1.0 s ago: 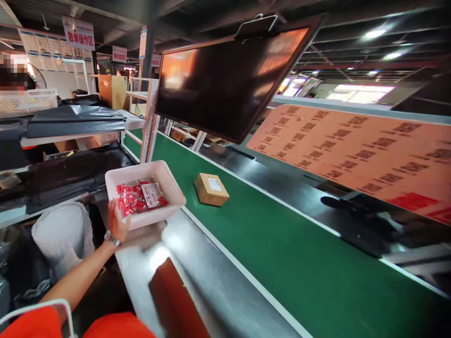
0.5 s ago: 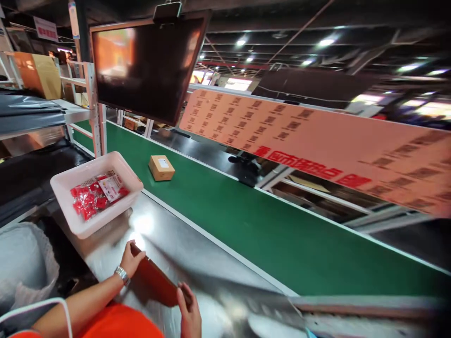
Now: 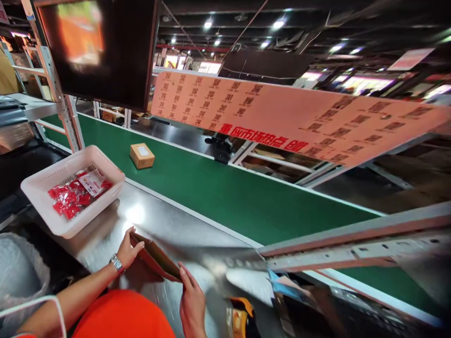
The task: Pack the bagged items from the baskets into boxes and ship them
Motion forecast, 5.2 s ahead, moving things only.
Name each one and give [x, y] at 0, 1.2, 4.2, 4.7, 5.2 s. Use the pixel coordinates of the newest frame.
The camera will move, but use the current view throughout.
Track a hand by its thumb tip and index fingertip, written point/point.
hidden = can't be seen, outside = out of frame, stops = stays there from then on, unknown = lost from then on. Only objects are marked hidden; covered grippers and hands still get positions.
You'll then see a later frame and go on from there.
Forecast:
small brown cardboard box: [156, 258] [152, 264] [138, 271] [138, 271] hidden
yellow tape dispenser: [241, 319] [241, 319] [153, 273] [158, 282] [162, 279]
left hand: [144, 243]/[137, 229] [146, 279]/[139, 254] [129, 242]/[128, 252] [129, 248]/[126, 252] unknown

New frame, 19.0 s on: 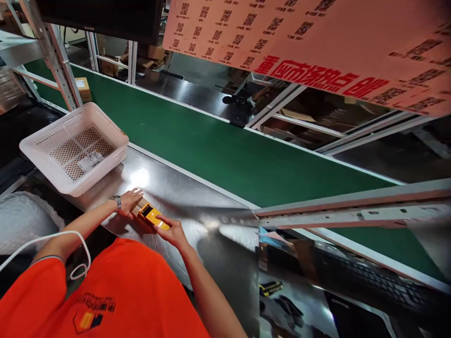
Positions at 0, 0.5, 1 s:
small brown cardboard box: [141, 212] [151, 217] [155, 208]
yellow tape dispenser: [152, 217] [173, 234] [205, 228]
left hand: [138, 209]/[142, 196] [139, 213]/[148, 204] [146, 210]/[138, 212]
right hand: [153, 226]/[153, 217] [179, 245]/[174, 237] [196, 235]/[205, 222]

